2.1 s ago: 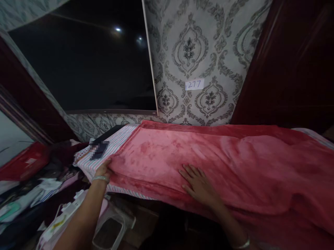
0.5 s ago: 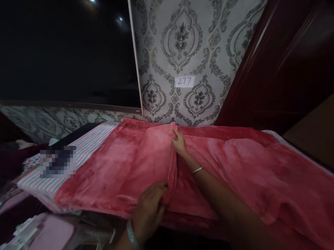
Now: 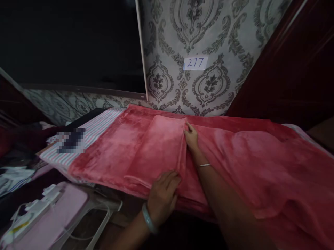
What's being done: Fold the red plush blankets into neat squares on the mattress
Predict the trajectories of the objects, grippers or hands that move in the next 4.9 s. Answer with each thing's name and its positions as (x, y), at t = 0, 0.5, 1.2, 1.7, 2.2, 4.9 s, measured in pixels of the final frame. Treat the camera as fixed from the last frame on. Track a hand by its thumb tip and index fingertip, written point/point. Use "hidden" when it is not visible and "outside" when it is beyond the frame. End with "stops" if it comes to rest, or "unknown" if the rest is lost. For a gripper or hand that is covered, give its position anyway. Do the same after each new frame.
pink-red plush blanket: (224, 167) (231, 167) (213, 164) (201, 157) (177, 151) (169, 145)
left hand: (171, 189)/(182, 179) (185, 196)/(198, 185) (141, 164)/(139, 157) (146, 165)/(152, 152) (83, 136)/(84, 128) (178, 179)/(181, 169)
right hand: (184, 130)/(184, 122) (191, 131)/(190, 124) unknown

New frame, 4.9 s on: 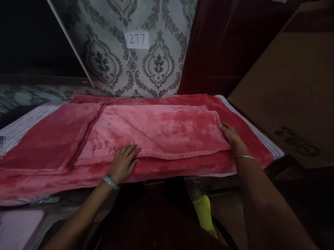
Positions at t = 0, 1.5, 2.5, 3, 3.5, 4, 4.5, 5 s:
pink-red plush blanket: (130, 133) (123, 129) (129, 128) (132, 131) (136, 133) (125, 133) (134, 130) hidden
left hand: (137, 158)/(141, 150) (133, 154)/(136, 149) (135, 156)/(136, 151) (127, 156)/(136, 151) (130, 161)/(139, 157) (181, 144)/(187, 143) (190, 148)/(198, 144) (190, 149)/(199, 145)
right hand: (218, 125)/(217, 122) (227, 110)/(225, 106) (221, 133)/(220, 128) (224, 132)/(226, 130) (228, 143)/(230, 142) (227, 142)/(229, 140) (216, 121)/(216, 124) unknown

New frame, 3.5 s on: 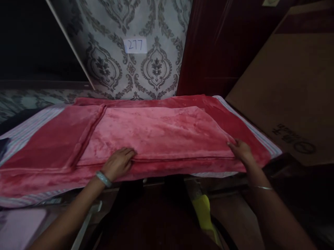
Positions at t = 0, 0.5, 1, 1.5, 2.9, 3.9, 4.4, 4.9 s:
pink-red plush blanket: (136, 134) (125, 134) (133, 131) hidden (127, 139) (135, 132) (137, 129) (143, 128)
left hand: (129, 161)/(137, 156) (178, 143)/(184, 143) (188, 147)/(195, 144) (188, 149)/(196, 144) (190, 148)/(197, 140) (184, 135)/(188, 127) (183, 135)/(183, 127) (186, 140)/(191, 132)
right hand: (226, 142)/(227, 142) (224, 142)/(227, 140) (213, 121)/(213, 124) unknown

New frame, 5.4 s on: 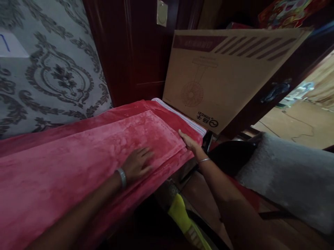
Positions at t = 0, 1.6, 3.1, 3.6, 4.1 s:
pink-red plush blanket: (76, 170) (95, 157) (101, 170) (55, 197) (55, 197)
left hand: (152, 164)/(154, 153) (148, 113)/(144, 116) (134, 120)/(131, 121) (13, 166)/(11, 160) outside
right hand: (177, 129)/(171, 136) (173, 139)/(171, 140) (177, 145)/(179, 143) unknown

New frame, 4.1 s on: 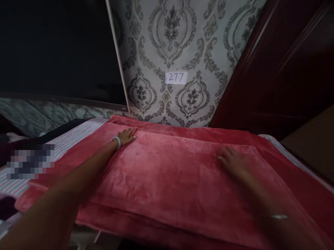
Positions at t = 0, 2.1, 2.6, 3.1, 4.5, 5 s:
pink-red plush blanket: (167, 174) (167, 174) (171, 188) hidden (168, 183) (168, 183)
left hand: (136, 135)/(133, 127) (137, 149)/(136, 140) (119, 183)/(122, 169) (119, 182)/(121, 168) (138, 172)/(139, 157) (168, 174)/(167, 158)

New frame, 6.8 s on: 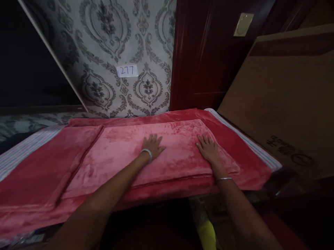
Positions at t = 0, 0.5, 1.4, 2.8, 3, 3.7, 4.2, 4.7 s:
left hand: (164, 146)/(161, 137) (162, 136)/(160, 129) (170, 126)/(167, 123) (205, 145)/(206, 136) (216, 159)/(217, 149) (148, 138)/(146, 131) (139, 145)/(139, 138) (127, 132)/(120, 128)
right hand: (197, 143)/(198, 136) (205, 130)/(202, 124) (200, 133)/(198, 128) (214, 129)/(212, 123) (221, 141)/(222, 134) (218, 142)/(214, 139) (187, 139)/(188, 134) (187, 141)/(188, 135)

